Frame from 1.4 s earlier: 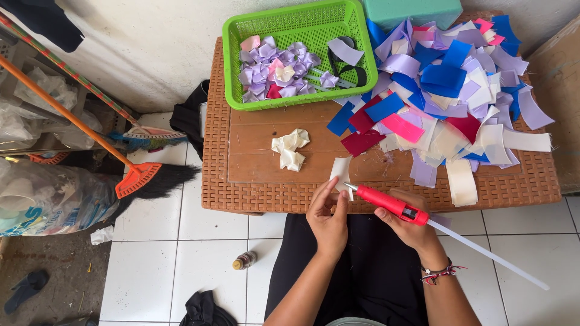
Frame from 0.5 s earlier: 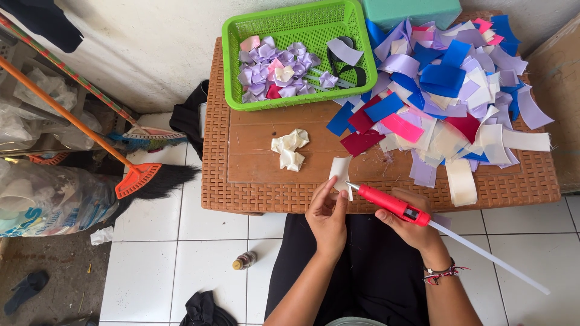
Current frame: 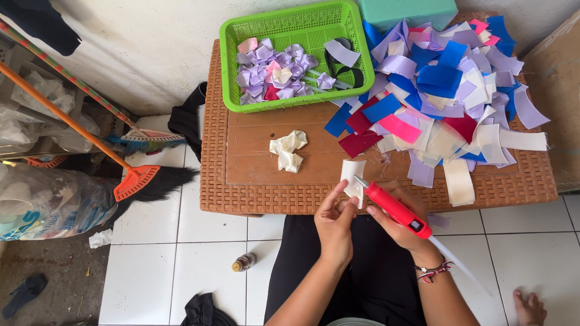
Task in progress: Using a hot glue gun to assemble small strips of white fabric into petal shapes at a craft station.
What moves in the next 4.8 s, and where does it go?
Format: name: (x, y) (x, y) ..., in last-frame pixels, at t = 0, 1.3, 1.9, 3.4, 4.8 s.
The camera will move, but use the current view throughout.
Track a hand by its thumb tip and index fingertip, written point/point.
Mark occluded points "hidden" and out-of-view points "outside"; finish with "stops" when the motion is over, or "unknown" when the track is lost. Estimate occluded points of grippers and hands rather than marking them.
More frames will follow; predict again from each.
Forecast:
red hot glue gun: (396, 209) (404, 215) (402, 205) (417, 187) (412, 214)
white fabric strip (petal): (353, 180) (363, 188) (363, 188) (373, 191) (362, 227)
left hand: (356, 202)/(343, 184) (361, 203)/(334, 179) (360, 202)/(339, 184) (367, 206)/(337, 186) (349, 221)/(348, 181)
right hand: (366, 205)/(382, 212) (375, 209)/(381, 203) (371, 201)/(382, 197) (375, 206)/(398, 196) (377, 219)/(399, 220)

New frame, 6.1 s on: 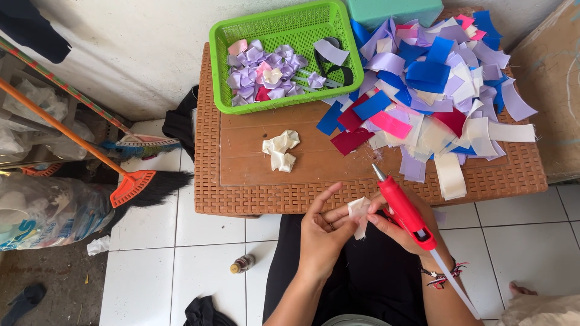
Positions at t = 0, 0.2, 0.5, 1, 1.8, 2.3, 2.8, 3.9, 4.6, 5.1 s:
red hot glue gun: (405, 211) (406, 209) (412, 205) (411, 196) (412, 196) (411, 198) (402, 210) (382, 217) stops
white fabric strip (petal): (359, 215) (358, 211) (358, 211) (356, 207) (356, 203) (356, 203) (330, 195) stops
left hand: (358, 220)/(341, 185) (367, 223)/(342, 184) (360, 215)/(340, 184) (356, 211)/(337, 185) (355, 212)/(335, 187) (354, 210)/(332, 189) (327, 201)/(304, 184) (324, 203)/(302, 192) stops
right hand: (369, 215)/(372, 210) (368, 216)/(374, 207) (371, 212)/(384, 194) (367, 210)/(388, 203) (370, 208)/(388, 201) (369, 208)/(387, 199) (408, 241)/(384, 213) (387, 240)/(375, 233) (384, 240)/(392, 237) (384, 243)/(396, 236)

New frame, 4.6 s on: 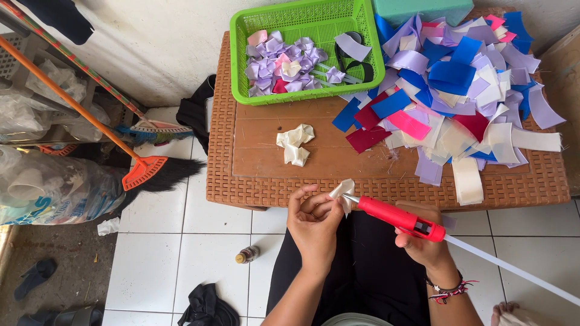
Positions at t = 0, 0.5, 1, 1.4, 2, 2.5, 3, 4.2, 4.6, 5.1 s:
red hot glue gun: (399, 218) (399, 218) (419, 221) (409, 237) (408, 222) (405, 215) (404, 213) (418, 209) (412, 210) (423, 195)
white fabric strip (petal): (343, 193) (342, 192) (349, 195) (368, 204) stops
left hand: (338, 200)/(318, 190) (339, 200)/(317, 190) (347, 202)/(327, 187) (363, 213)/(349, 196) (366, 213)/(351, 193) (370, 211)/(354, 190) (373, 212)/(355, 189) (362, 205)/(350, 194) (367, 208)/(354, 197) (366, 208)/(357, 197)
right hand: (400, 241)/(406, 239) (399, 244)/(410, 237) (385, 231)/(409, 233) (385, 223)/(392, 228) (378, 217)/(382, 207) (375, 211)/(383, 209) (375, 210)/(383, 199) (383, 213)/(397, 220) (375, 210)/(386, 210) (377, 214)/(401, 176)

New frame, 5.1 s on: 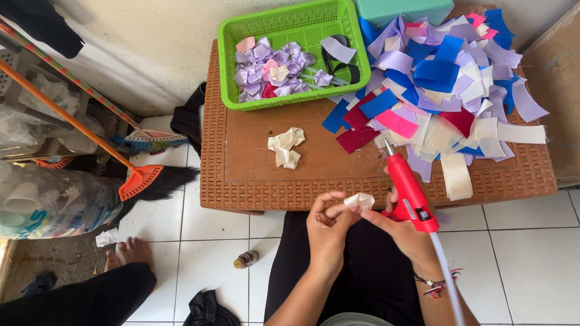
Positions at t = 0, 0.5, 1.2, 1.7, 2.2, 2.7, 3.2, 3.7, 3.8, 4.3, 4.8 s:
red hot glue gun: (409, 192) (405, 188) (414, 189) (409, 192) (413, 192) (419, 182) (412, 182) (423, 175) (418, 175) (398, 185) (402, 182)
white fabric strip (petal): (359, 201) (357, 194) (364, 201) (363, 201) (364, 199) (320, 167) (348, 179) (335, 173) hidden hidden hidden
left hand: (355, 206)/(345, 197) (351, 202)/(348, 200) (357, 205)/(356, 204) (356, 203)/(357, 204) (357, 204)/(358, 204) (277, 164)/(280, 163) (351, 187)/(352, 188) (355, 194)/(347, 187) (367, 211)/(366, 186) (390, 217)/(389, 213) (376, 216)/(378, 204)
right hand: (365, 213)/(387, 173) (363, 205)/(385, 197) (369, 211)/(392, 199) (366, 210)/(387, 199) (368, 209)/(390, 200) (386, 212)/(405, 198) (385, 212)/(399, 198) (406, 206)/(412, 188) (410, 213)/(406, 189) (412, 230)/(387, 199) (421, 222)/(391, 197)

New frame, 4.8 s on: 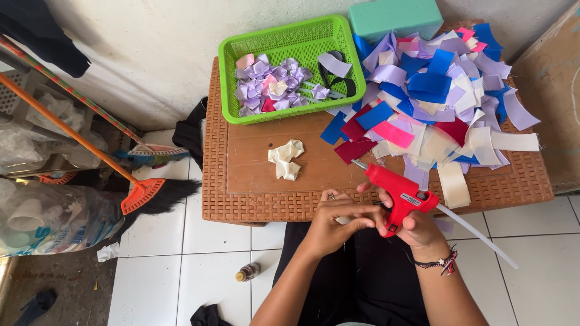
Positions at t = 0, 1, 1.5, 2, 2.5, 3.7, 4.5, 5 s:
red hot glue gun: (399, 190) (371, 187) (359, 190) (418, 170) (415, 181) (424, 172) (464, 165) (427, 173)
white fabric strip (petal): hidden hidden (334, 225) (371, 192) (361, 194) (342, 208) (274, 161) (276, 163)
left hand: (374, 224)/(376, 212) (321, 179)/(325, 183) (295, 176)/(302, 181) (290, 202)/(286, 216) (360, 210)/(354, 195) (332, 208)/(334, 202) (273, 166)/(270, 163) (390, 206)/(381, 180)
right hand: (418, 229)/(388, 205) (343, 215)/(362, 204) (331, 219)/(347, 206) (379, 187)/(402, 183) (375, 196)/(393, 192) (379, 187)/(401, 183) (421, 173)/(442, 174) (401, 181)/(410, 182)

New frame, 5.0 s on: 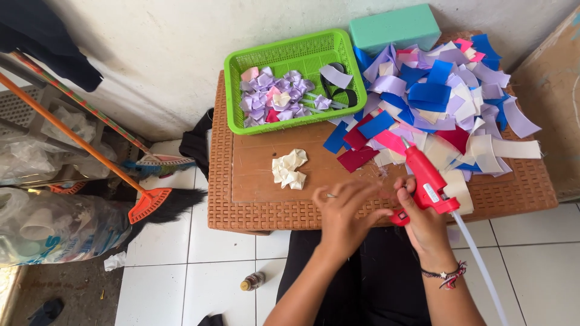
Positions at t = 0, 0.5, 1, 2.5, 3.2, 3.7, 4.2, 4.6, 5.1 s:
red hot glue gun: (429, 180) (412, 184) (502, 174) (447, 180) (403, 195) (396, 209) (404, 198) (402, 192) (402, 193)
white fabric strip: (458, 190) (458, 190) (455, 190) (409, 205) (342, 199) (349, 204) (347, 203) (361, 197) (362, 190)
left hand: (392, 213)/(382, 187) (371, 193)/(369, 199) (343, 190)/(347, 181) (392, 210)/(389, 194) (340, 196)/(337, 192) (359, 205)/(350, 189) (360, 213)/(338, 186) (367, 213)/(338, 183) (365, 209)/(342, 187)
right hand: (403, 188)/(412, 189) (387, 197)/(397, 196) (467, 170)/(469, 179) (413, 195)/(424, 191) (370, 214)/(384, 207) (370, 204)/(374, 200) (369, 207)/(390, 210) (373, 207)/(389, 205) (375, 201)/(390, 206)

